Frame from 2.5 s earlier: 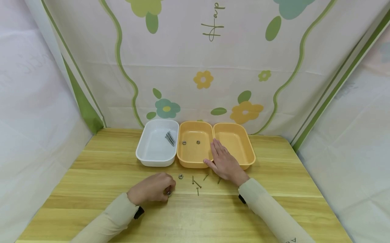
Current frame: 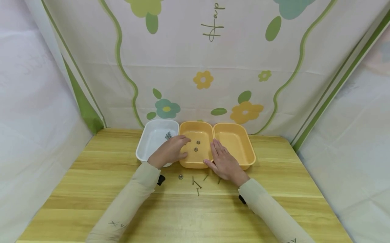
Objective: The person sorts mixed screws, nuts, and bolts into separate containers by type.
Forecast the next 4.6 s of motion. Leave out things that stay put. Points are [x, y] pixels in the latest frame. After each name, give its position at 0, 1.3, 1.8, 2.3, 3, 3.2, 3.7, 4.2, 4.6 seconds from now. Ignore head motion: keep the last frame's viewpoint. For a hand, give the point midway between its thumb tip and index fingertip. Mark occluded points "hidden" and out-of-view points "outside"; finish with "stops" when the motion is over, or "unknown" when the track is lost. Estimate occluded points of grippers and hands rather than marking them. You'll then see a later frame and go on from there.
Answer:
silver hex nut: [180, 177] [180, 177] [180, 176] [180, 180] [183, 171] [185, 164] [193, 146] stops
left hand: [188, 148] [181, 171] [181, 179] [179, 186] [183, 176] [185, 168] [189, 149] [187, 150] [185, 155]

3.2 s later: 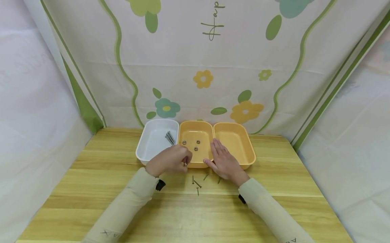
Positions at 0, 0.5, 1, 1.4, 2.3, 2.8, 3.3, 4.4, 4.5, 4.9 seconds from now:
silver hex nut: [185, 164] [193, 145] stops
left hand: [185, 168] [189, 148] [187, 150] [185, 155] [187, 171] [189, 178] [191, 181] [186, 186] stops

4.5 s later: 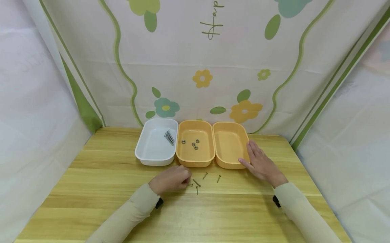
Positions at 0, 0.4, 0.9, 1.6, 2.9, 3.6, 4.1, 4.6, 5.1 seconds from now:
small brass screw: [190, 184] [193, 182] [199, 175] [218, 155] [218, 144] stops
left hand: [186, 185] [186, 183] [193, 175] [213, 155] [203, 158] [194, 180] [194, 185] stops

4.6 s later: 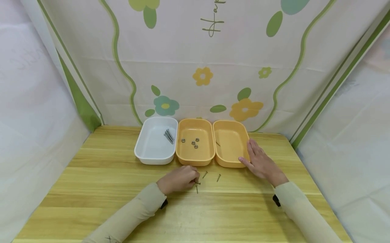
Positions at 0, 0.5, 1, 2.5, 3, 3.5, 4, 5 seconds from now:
long dark screw: [197, 183] [198, 182] [201, 179] [233, 151] stops
left hand: [195, 183] [194, 183] [196, 179] [226, 143] [217, 150] [210, 163] [199, 180] [195, 190]

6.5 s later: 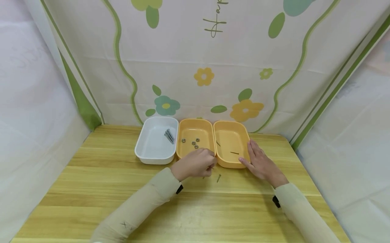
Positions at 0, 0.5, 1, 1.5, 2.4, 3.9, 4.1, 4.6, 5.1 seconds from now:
small brass screw: [211, 169] [222, 155] [220, 152] [218, 149] [218, 149] [218, 149] [218, 149] [218, 149] hidden
small brass screw: [205, 175] [205, 175] [205, 175] [205, 175] hidden [210, 183] [211, 182] [219, 169] [225, 152]
left hand: [207, 169] [217, 156] [225, 144] [219, 145] [205, 177] [208, 185] [208, 182] [215, 169] [222, 153]

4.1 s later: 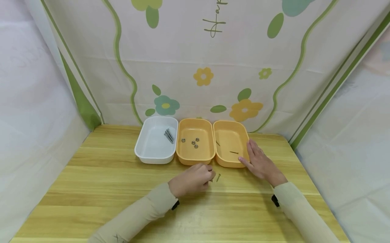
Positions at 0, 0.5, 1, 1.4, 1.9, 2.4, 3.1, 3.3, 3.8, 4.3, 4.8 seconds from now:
small brass screw: [211, 181] [218, 168] [224, 151] [227, 146] stops
small brass screw: [218, 178] [218, 178] [218, 178] [218, 178] [218, 178] [218, 178] [218, 178] [218, 177] [219, 181] [222, 184] [225, 182]
left hand: [207, 182] [215, 168] [222, 152] [227, 146] [224, 148] [220, 163] [218, 179] [217, 180] [218, 182] [219, 185] [223, 183]

